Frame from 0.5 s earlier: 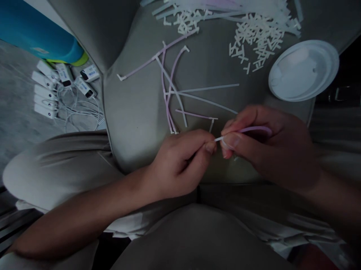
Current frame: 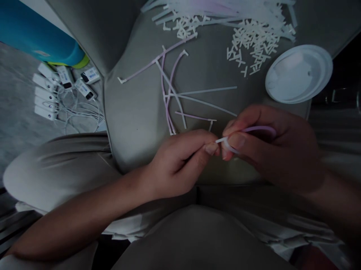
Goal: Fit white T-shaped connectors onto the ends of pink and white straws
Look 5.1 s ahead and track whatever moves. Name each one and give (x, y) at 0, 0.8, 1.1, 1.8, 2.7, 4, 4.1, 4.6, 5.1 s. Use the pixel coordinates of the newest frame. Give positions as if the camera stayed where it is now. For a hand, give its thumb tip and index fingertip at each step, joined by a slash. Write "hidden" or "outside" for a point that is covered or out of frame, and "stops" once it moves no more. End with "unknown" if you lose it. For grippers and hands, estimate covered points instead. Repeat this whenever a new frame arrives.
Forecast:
pink and white straw piece with T-connector: (221, 140) (219, 144) (219, 143) (217, 143) (219, 152) (211, 138) (209, 138) (205, 145) (218, 134)
pink straw: (261, 128) (255, 130) (255, 129) (248, 128) (243, 149) hidden hidden hidden hidden
pink and white straw piece with T-connector: (204, 119) (204, 119) (204, 119) (204, 119) (204, 119) (204, 119) (207, 135) (210, 136) (203, 160)
left hand: (216, 147)/(220, 160) (215, 149)/(221, 167) (215, 147)/(221, 165) (214, 149)/(218, 162) (210, 156)/(206, 173) (197, 122)/(194, 120) (196, 120)/(194, 118) (199, 126)/(200, 123) (201, 137)/(204, 134)
right hand: (218, 139)/(232, 145) (210, 147)/(227, 145) (210, 146)/(227, 146) (214, 137)/(223, 146) (220, 150)/(225, 160) (209, 153)/(219, 135) (210, 149)/(218, 138) (209, 146)/(208, 144) (222, 134)/(220, 127)

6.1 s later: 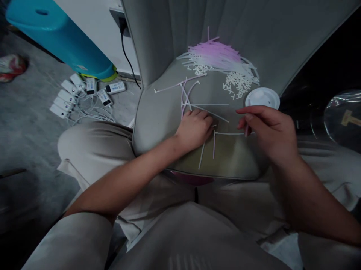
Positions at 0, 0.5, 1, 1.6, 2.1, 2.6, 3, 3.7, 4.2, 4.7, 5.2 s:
pink straw: (246, 129) (254, 100) (215, 113) (227, 109) (241, 39) (240, 93) (239, 122) (248, 113) (221, 105) (221, 109) (233, 107)
pink and white straw piece with T-connector: (212, 127) (205, 151) (233, 158) (236, 160) (233, 157) (227, 143) (220, 130) (208, 116) (200, 116) (198, 116) (211, 125)
long pink straw assembly with white stem and end connectors: (182, 83) (182, 83) (182, 83) (189, 95) (179, 103) stops
left hand: (213, 127)/(209, 126) (219, 126)/(213, 126) (231, 160)/(234, 161) (232, 162)/(231, 167) (231, 160)/(232, 163) (225, 142)/(226, 151) (217, 133)/(214, 139) (206, 116)/(204, 133) (200, 103)/(190, 124) (195, 106)/(190, 124) (211, 120)/(209, 129)
right hand: (242, 116)/(235, 106) (247, 97)/(242, 102) (204, 114)/(204, 116) (220, 115)/(220, 115) (225, 66)/(225, 64) unknown

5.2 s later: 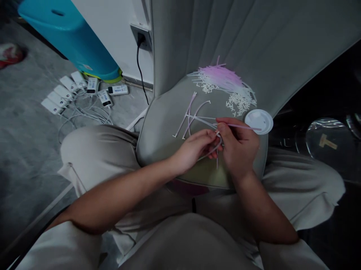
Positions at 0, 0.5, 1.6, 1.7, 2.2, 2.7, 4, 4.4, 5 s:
pink straw: (240, 127) (243, 126) (238, 125) (240, 127) (230, 122) (230, 118) (245, 113) stops
pink and white straw piece with T-connector: (217, 139) (219, 140) (202, 124) (205, 126) (203, 126) (210, 126) (216, 129) stops
left hand: (218, 135)/(215, 142) (224, 134)/(217, 148) (218, 122)/(211, 130) (221, 124)/(213, 133) (217, 125)/(210, 133) (218, 124)/(210, 140) (227, 128)/(214, 144) stops
right hand: (217, 123)/(215, 121) (219, 123)/(216, 126) (214, 124)/(214, 132) (216, 123)/(216, 131) (208, 125)/(209, 128) (219, 119)/(217, 124) (223, 120)/(217, 125) stops

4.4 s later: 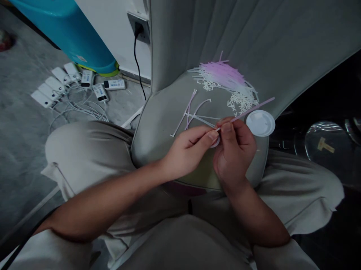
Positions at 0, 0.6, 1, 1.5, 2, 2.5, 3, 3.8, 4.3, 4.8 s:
pink straw: (248, 112) (251, 111) (252, 111) (251, 109) (227, 122) hidden hidden hidden hidden hidden
left hand: (228, 131)/(211, 148) (230, 131)/(212, 148) (235, 130)/(212, 147) (237, 131)/(211, 148) (226, 129)/(217, 144) (213, 132)/(215, 122) (214, 146)/(238, 149) (231, 153)/(238, 151) (203, 131)/(245, 101) (231, 193)/(222, 123)
right hand: (223, 121)/(218, 126) (226, 121)/(216, 126) (226, 121)/(215, 125) (226, 121)/(216, 126) (225, 115)/(218, 121) (236, 126)/(234, 134) (195, 170)/(196, 127) (180, 168)/(175, 146) (185, 165)/(180, 128) (193, 152)/(217, 115)

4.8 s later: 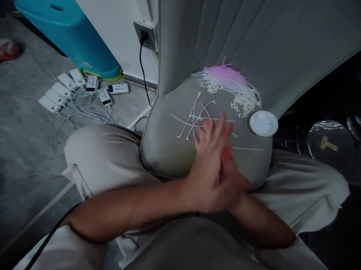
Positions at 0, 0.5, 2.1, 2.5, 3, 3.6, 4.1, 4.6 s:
pink and white straw piece with T-connector: (193, 125) (193, 125) (217, 119) (218, 117) (224, 131) (224, 133) stops
small white connector: hidden hidden hidden (234, 132) (227, 137) stops
left hand: (243, 189)/(231, 124) (248, 171)/(241, 129) (216, 122)/(215, 122) (222, 117)/(217, 123) (233, 130)/(223, 138) (232, 131)/(223, 140) (237, 132)/(223, 138) (234, 133)/(224, 139)
right hand: (202, 153)/(225, 117) (223, 145)/(219, 118) (230, 133)/(231, 137) (234, 131)/(232, 132) (228, 139)/(232, 145) stops

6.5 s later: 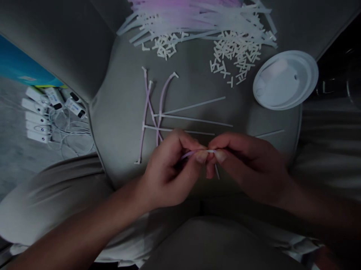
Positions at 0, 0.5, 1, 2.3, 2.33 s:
pink and white straw piece with T-connector: (193, 153) (193, 153) (195, 158) stops
small white connector: (212, 151) (212, 152) (213, 157) (214, 161) (214, 161)
left hand: (216, 153)/(204, 164) (211, 153)/(203, 162) (210, 159)/(203, 165) (214, 159)/(205, 171) (214, 159)/(205, 171)
right hand: (209, 151)/(209, 167) (215, 157)/(215, 166) (214, 157)/(215, 169) (208, 163)/(212, 174) (208, 163)/(212, 174)

